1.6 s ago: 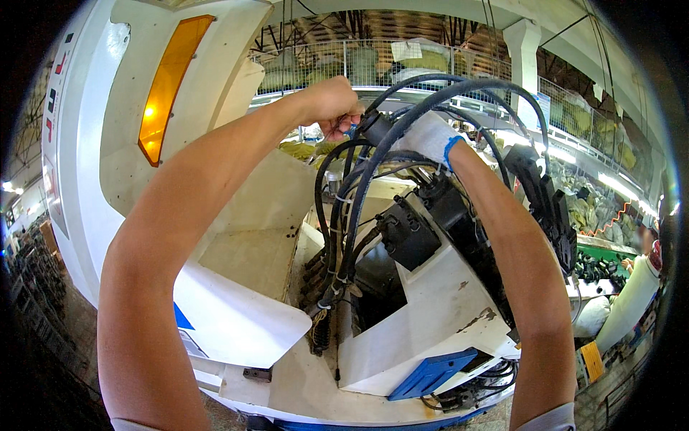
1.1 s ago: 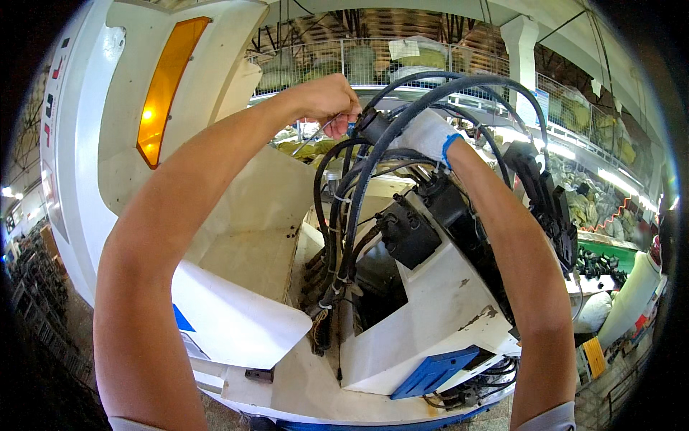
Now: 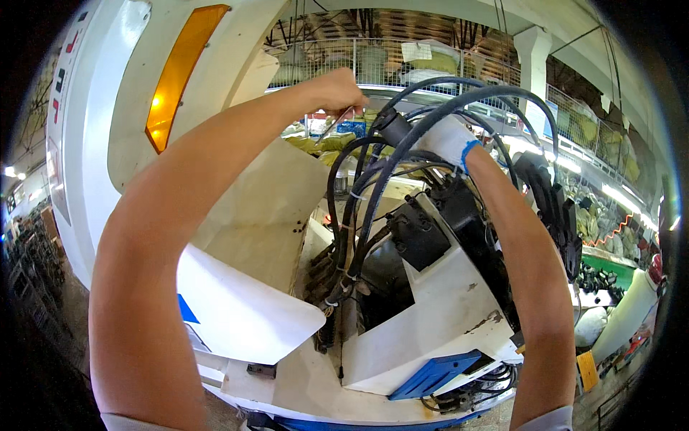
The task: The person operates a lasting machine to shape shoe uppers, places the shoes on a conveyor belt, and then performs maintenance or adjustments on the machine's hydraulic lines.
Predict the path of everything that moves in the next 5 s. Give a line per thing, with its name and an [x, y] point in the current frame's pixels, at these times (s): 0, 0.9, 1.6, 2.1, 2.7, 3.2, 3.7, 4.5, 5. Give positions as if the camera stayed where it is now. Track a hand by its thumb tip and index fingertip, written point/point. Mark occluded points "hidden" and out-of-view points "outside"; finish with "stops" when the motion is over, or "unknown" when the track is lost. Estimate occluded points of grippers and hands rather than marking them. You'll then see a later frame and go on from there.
metal hex key: [334, 126] [345, 131] hidden hidden [396, 79] [394, 79] hidden hidden hidden
left hand: [368, 104]/[360, 113] [372, 113]/[370, 121] [380, 90]/[382, 88] [380, 95]/[382, 94] [382, 90]/[384, 95] [379, 103]/[375, 108] [371, 102]/[371, 102] [380, 102]/[374, 106] [378, 103]/[375, 106]

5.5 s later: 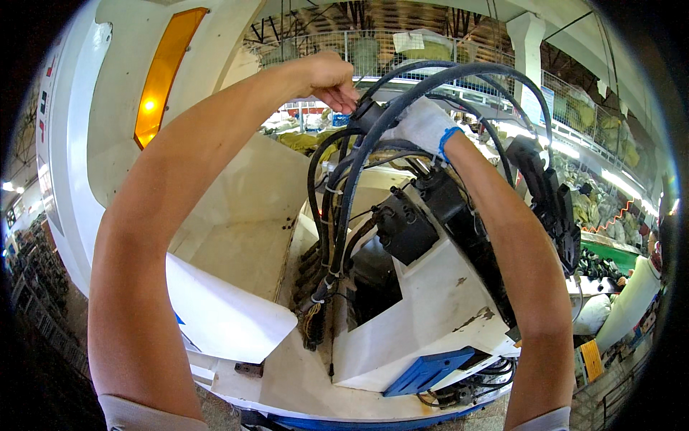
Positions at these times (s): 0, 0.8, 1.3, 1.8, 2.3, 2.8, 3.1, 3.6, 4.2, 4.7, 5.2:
metal hex key: [356, 83] [375, 65] [390, 52] [380, 60] [374, 61] [370, 61] [369, 64] [371, 65] hidden hidden hidden
left hand: [359, 93]/[354, 97] [386, 52]/[374, 68] [395, 54]/[381, 66] [388, 68]/[382, 72] [347, 75]/[345, 82] [360, 85]/[352, 92] [362, 87]/[350, 95] [360, 88]/[355, 95] [376, 74]/[370, 80] [397, 44]/[379, 62] [406, 52]/[379, 73]

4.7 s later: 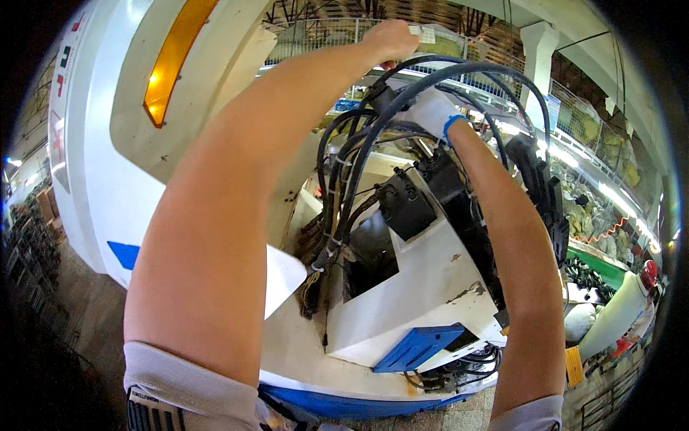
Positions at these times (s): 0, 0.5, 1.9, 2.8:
left hand: [416, 38]/[396, 53] [424, 47]/[397, 63] [407, 64]/[389, 68] [354, 29]/[349, 28]

